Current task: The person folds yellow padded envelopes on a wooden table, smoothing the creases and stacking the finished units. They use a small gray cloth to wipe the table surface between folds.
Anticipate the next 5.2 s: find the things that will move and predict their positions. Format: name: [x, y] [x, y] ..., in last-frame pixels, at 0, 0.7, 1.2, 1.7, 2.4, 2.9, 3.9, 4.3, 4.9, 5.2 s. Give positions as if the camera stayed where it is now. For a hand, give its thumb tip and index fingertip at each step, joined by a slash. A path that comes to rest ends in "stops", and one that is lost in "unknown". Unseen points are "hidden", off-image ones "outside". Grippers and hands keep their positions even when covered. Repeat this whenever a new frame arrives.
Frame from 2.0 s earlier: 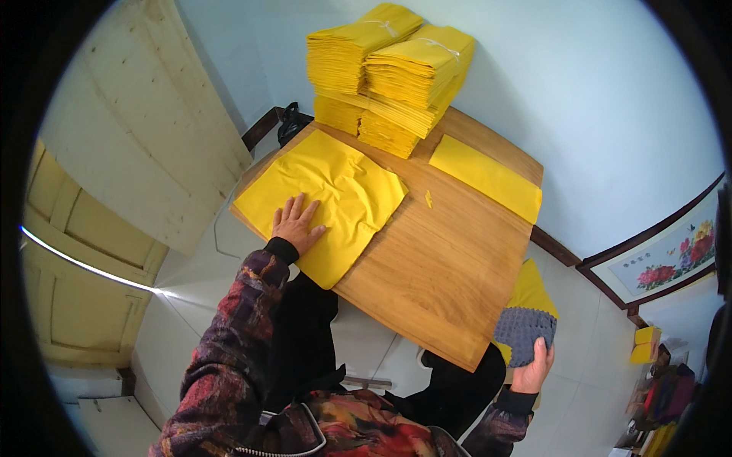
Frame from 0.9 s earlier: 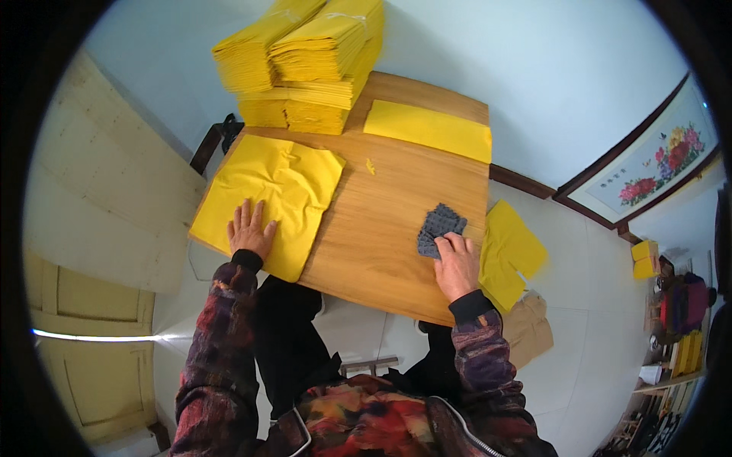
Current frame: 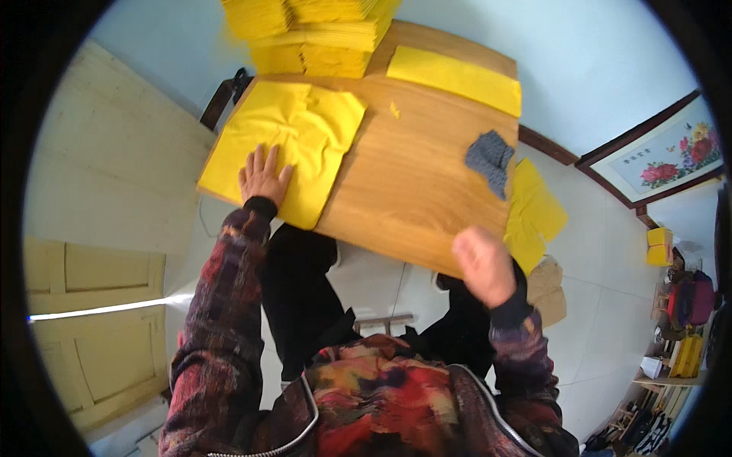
pile of wrinkled yellow paper sheets: [286, 144] [286, 144] [284, 144] [285, 145] [286, 146] [273, 156] stops
left hand: [288, 168]/[273, 147] [285, 183]/[270, 158] [294, 169]/[277, 148] unknown
right hand: [452, 257]/[456, 250] [364, 357]/[366, 357] [360, 346]/[362, 347] [350, 337]/[352, 337] [335, 238]/[333, 217] [336, 224]/[337, 219] [343, 215]/[346, 198] [345, 226]/[345, 216] [341, 206]/[345, 200] [343, 212]/[346, 193]

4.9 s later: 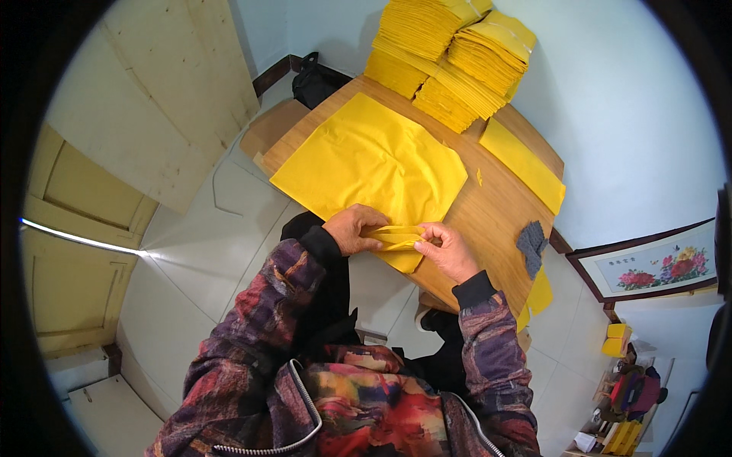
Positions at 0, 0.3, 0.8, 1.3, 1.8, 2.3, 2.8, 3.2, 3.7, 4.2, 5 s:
left hand: [382, 243]/[386, 228] [378, 233]/[381, 225] [378, 220]/[375, 219] [377, 218]/[375, 215] [377, 234]/[378, 226] [372, 235]/[375, 226] [373, 216]/[370, 211] [373, 218]/[373, 211] [373, 218]/[374, 212] [377, 224]/[375, 216] [374, 216]/[373, 213]
right hand: [415, 245]/[418, 241] [415, 251]/[421, 235] [413, 271]/[418, 248] [411, 265]/[414, 255] [413, 250]/[418, 247] [413, 255]/[420, 243] [409, 271]/[414, 260] [415, 256]/[416, 256] [419, 242]/[423, 245] [418, 234]/[420, 236] [412, 271]/[414, 260]

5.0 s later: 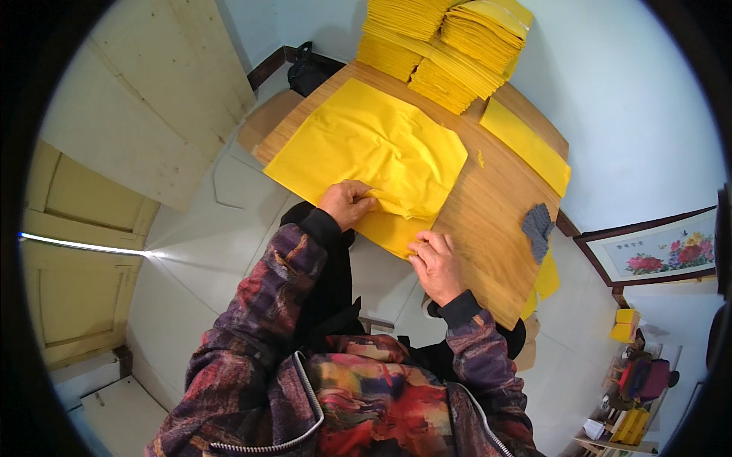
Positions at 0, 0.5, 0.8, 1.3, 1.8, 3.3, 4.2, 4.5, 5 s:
left hand: [372, 203]/[371, 200] [373, 205]/[373, 199] [372, 209]/[375, 198] [375, 218]/[375, 204] [375, 203]/[369, 200] [379, 223]/[376, 204] [370, 220]/[377, 202] [374, 203]/[372, 199] [374, 202]/[372, 198]
right hand: [413, 258]/[415, 247] [412, 243]/[418, 242] [419, 225]/[424, 231] [424, 210]/[424, 211] [414, 253]/[413, 245] [422, 213]/[425, 218] [432, 203]/[434, 210] [421, 256]/[425, 242] [414, 250]/[413, 243]

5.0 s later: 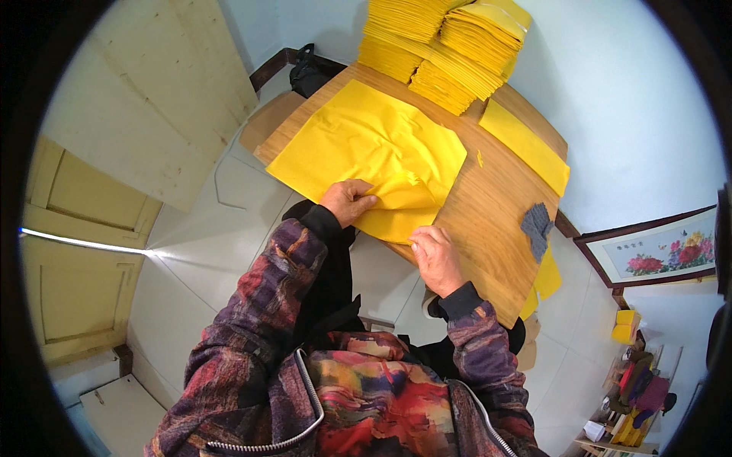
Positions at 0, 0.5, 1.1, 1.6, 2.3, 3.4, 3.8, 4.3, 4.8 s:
right hand: [414, 248]/[413, 242] [413, 244]/[415, 242] [415, 244]/[416, 243] [415, 242]/[416, 243] [420, 228]/[420, 231] [412, 254]/[413, 245] [414, 245]/[415, 243] [415, 238]/[417, 238] [418, 198]/[421, 199]

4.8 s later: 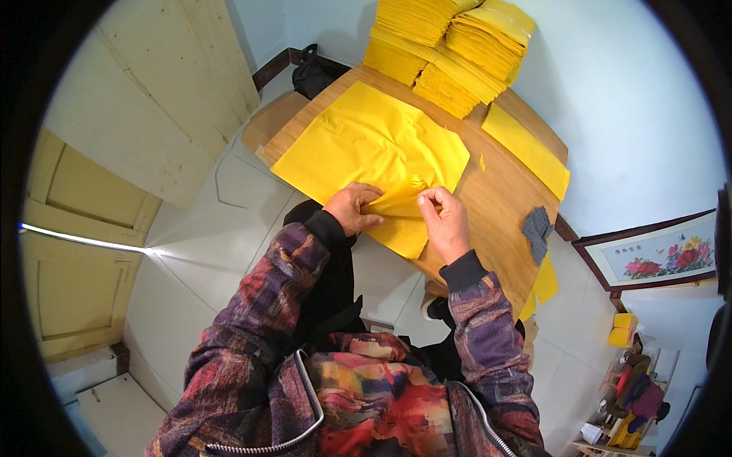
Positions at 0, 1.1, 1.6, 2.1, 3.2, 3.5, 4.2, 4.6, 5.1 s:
right hand: [422, 200]/[425, 201] [416, 250]/[422, 249] [422, 235]/[427, 236] [425, 198]/[428, 198] [419, 250]/[421, 245] [447, 247]/[445, 230] [527, 243]/[540, 234] [421, 264]/[421, 250] [418, 249]/[422, 245]

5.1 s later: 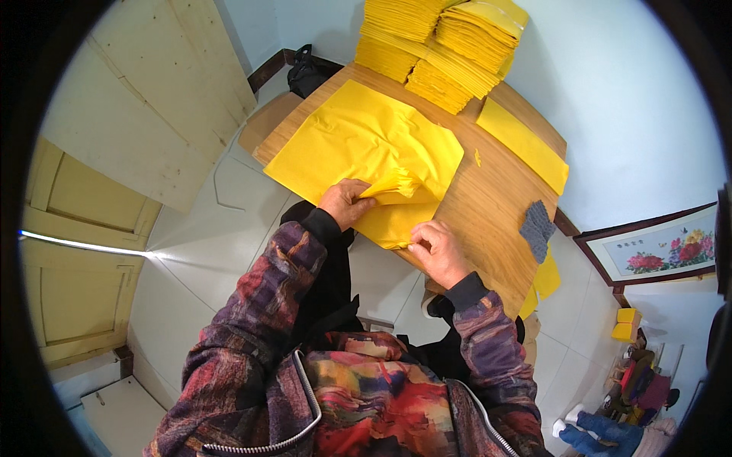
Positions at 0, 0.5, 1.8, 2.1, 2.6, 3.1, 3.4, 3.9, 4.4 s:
right hand: [413, 247]/[417, 242] [418, 228]/[421, 229] [412, 255]/[413, 244] [413, 248]/[417, 242] [417, 241]/[420, 239] [418, 210]/[421, 210] [416, 189]/[418, 188] [412, 260]/[412, 245] [416, 252]/[418, 245]

